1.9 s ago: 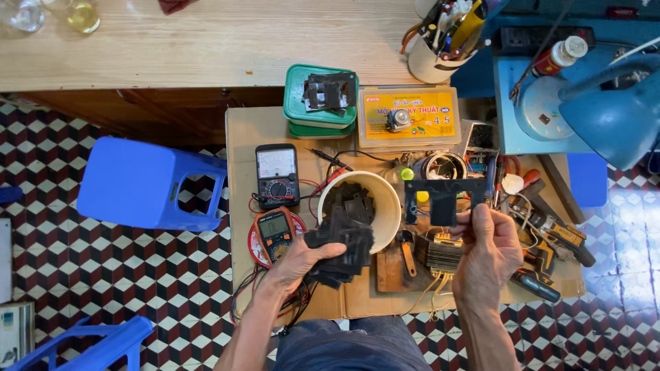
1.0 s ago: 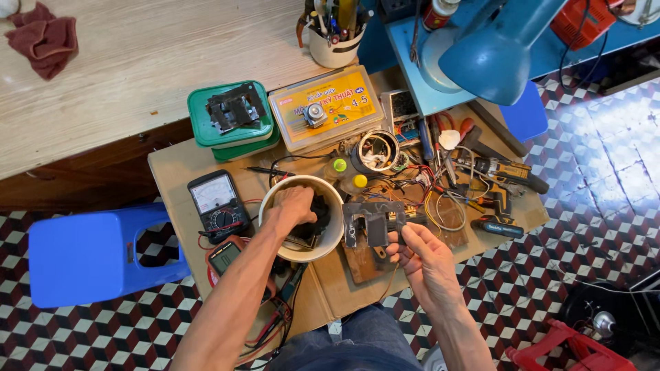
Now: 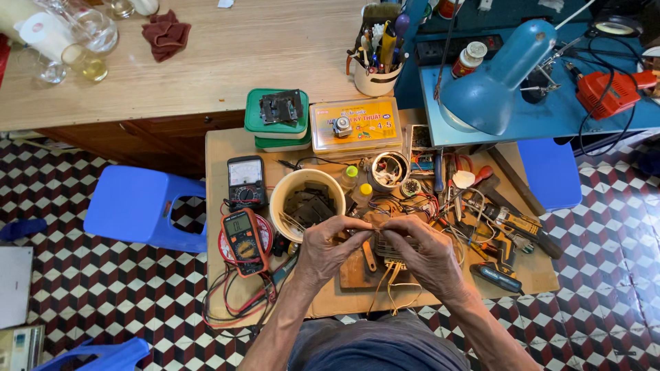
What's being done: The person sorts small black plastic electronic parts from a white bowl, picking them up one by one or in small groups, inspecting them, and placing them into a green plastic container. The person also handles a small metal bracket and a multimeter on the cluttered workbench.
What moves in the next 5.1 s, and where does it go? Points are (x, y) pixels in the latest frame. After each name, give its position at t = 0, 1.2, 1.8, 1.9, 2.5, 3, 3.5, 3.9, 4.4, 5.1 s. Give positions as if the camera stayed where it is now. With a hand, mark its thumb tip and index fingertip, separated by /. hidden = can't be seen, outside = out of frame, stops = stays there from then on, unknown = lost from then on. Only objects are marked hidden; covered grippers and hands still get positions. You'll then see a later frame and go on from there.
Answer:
flat black E-shaped plate: (375, 233) (396, 239) (415, 236) (416, 238) (416, 259) (420, 245) (428, 245) (410, 257) (361, 262) (292, 191)
left hand: (367, 236)/(368, 226) (391, 227)/(394, 223) (412, 248)/(414, 234) (414, 248)/(415, 234) (398, 240)/(405, 234) (421, 256)/(421, 240) (430, 257)/(437, 242) (410, 253)/(413, 241) (354, 245)/(356, 237) (287, 181)/(293, 177)
right hand: (389, 237)/(388, 225) (408, 224)/(402, 229) (433, 229)/(419, 219) (435, 232)/(420, 224) (432, 221)/(416, 232) (434, 237)/(424, 234) (441, 242)/(431, 241) (423, 240)/(413, 242) (367, 236)/(361, 237) (431, 258)/(430, 253)

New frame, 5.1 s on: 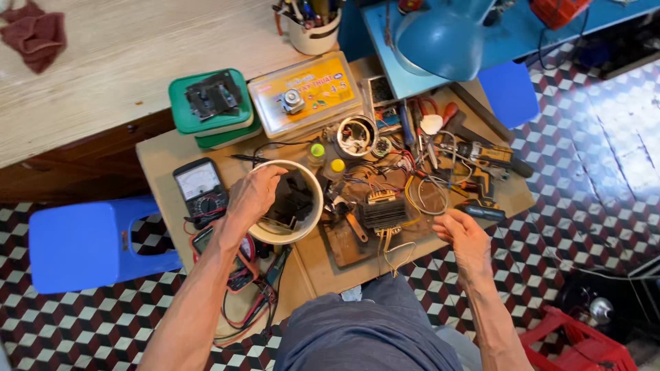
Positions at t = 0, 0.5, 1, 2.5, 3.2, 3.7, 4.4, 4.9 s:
curled dark metal E-shaped plate: hidden (345, 199) (345, 199) (347, 222) (337, 222) (333, 221) (329, 98) (281, 65)
left hand: (277, 178)/(282, 171) (326, 208)/(330, 197) (369, 237)/(363, 215) (340, 225)/(344, 214) (329, 226)/(334, 216) (331, 230)/(332, 217) (330, 103)/(331, 98) (283, 70)/(279, 69)
right hand: (448, 217)/(443, 210) (424, 223)/(428, 209) (414, 217)/(415, 202) (385, 220)/(373, 217) (357, 234)/(347, 229) (353, 238)/(348, 225) (388, 192)/(388, 182) (386, 203)/(383, 196)

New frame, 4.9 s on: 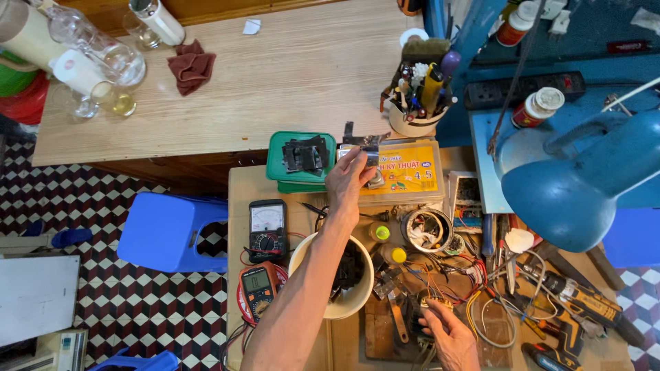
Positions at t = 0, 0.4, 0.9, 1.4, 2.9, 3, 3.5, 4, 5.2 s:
curled dark metal E-shaped plate: (363, 146) (359, 141) (366, 127) stops
dark metal E-shaped plate: (305, 155) (305, 155) (299, 148) (352, 213) (382, 313) (383, 314) (382, 322) (381, 327) (365, 324)
left hand: (363, 155)/(360, 149) (346, 151)/(340, 137) (294, 148)/(281, 139) (328, 227)/(341, 223) (367, 299)/(369, 294) (368, 300)/(372, 295) (370, 304)/(372, 298) (371, 304)/(379, 305) (349, 333)/(356, 320)
right hand: (429, 313)/(428, 301) (422, 305)/(420, 294) (421, 305)/(420, 297) (399, 265)/(383, 259) (393, 307)/(386, 297) (394, 308)/(386, 298) (394, 316)/(387, 303) (394, 300)/(387, 303) (376, 337)/(376, 321)

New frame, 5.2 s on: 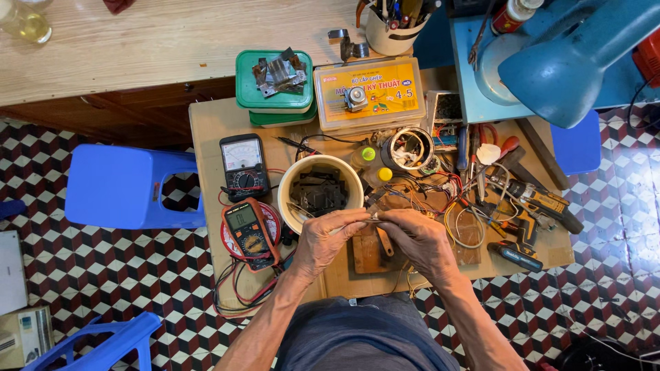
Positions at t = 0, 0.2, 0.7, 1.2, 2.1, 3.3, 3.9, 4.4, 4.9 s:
dark metal E-shaped plate: (373, 218) (372, 219) (321, 174) (332, 168) hidden hidden hidden hidden hidden
bent dark metal plate: hidden hidden (377, 190) (377, 190) (374, 180) (309, 95) (334, 33) (338, 20) (338, 20)
crumpled dark metal plate: hidden hidden hidden hidden hidden (380, 185) (380, 185) (375, 189) (399, 199)
left hand: (361, 226)/(366, 214) (360, 225)/(363, 215) (321, 163)/(323, 158) (328, 146)/(326, 141) (355, 255)/(348, 233) (313, 116)/(312, 122) (330, 36)/(327, 42) (309, 180)/(298, 165) (351, 207)/(346, 193)
right hand: (385, 227)/(383, 213) (384, 224)/(382, 214) (389, 202)/(396, 171) (409, 211)/(418, 196) (371, 205)/(374, 182) (409, 213)/(408, 204) (398, 221)/(398, 211) (371, 210)/(372, 187) (411, 195)/(402, 195)

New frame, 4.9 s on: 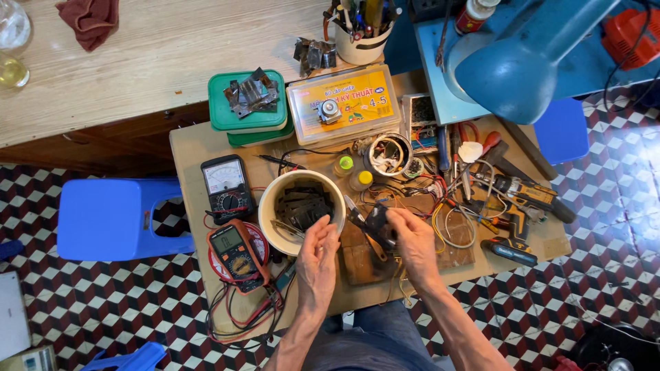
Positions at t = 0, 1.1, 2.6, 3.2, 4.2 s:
crumpled dark metal plate: (378, 222) (393, 226) (309, 51) stops
bent black E-shaped plate: (253, 93) (253, 93) (250, 95) (254, 45) (305, 51)
warped dark E-shaped plate: hidden hidden (256, 90) (256, 90) (226, 76)
left hand: (332, 234)/(327, 220) (386, 237)/(387, 228) (252, 115)/(248, 108) (236, 48)/(237, 40) (215, 83)/(210, 82)
right hand: (392, 216)/(384, 216) (411, 241)/(401, 232) (399, 222)/(395, 221) (393, 223)/(388, 222) (397, 219)/(392, 217)

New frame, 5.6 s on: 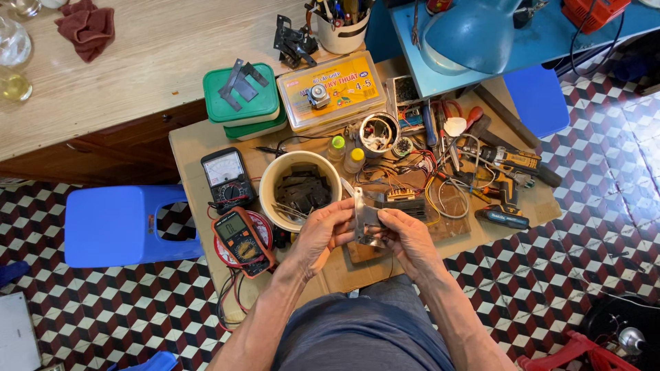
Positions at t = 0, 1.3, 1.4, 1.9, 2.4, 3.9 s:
warped dark E-shaped plate: (366, 220) (362, 245) (362, 244) (363, 244) (358, 247) (360, 235)
left hand: (349, 209)/(360, 201) (356, 221)/(362, 219) (357, 220)/(363, 219) (358, 227)/(366, 228) (358, 222)/(363, 224) (347, 225)/(356, 226)
right hand: (385, 214)/(376, 215) (373, 221)/(368, 224) (374, 222)/(368, 225) (378, 217)/(372, 223) (378, 221)/(371, 228) (375, 226)/(372, 228)

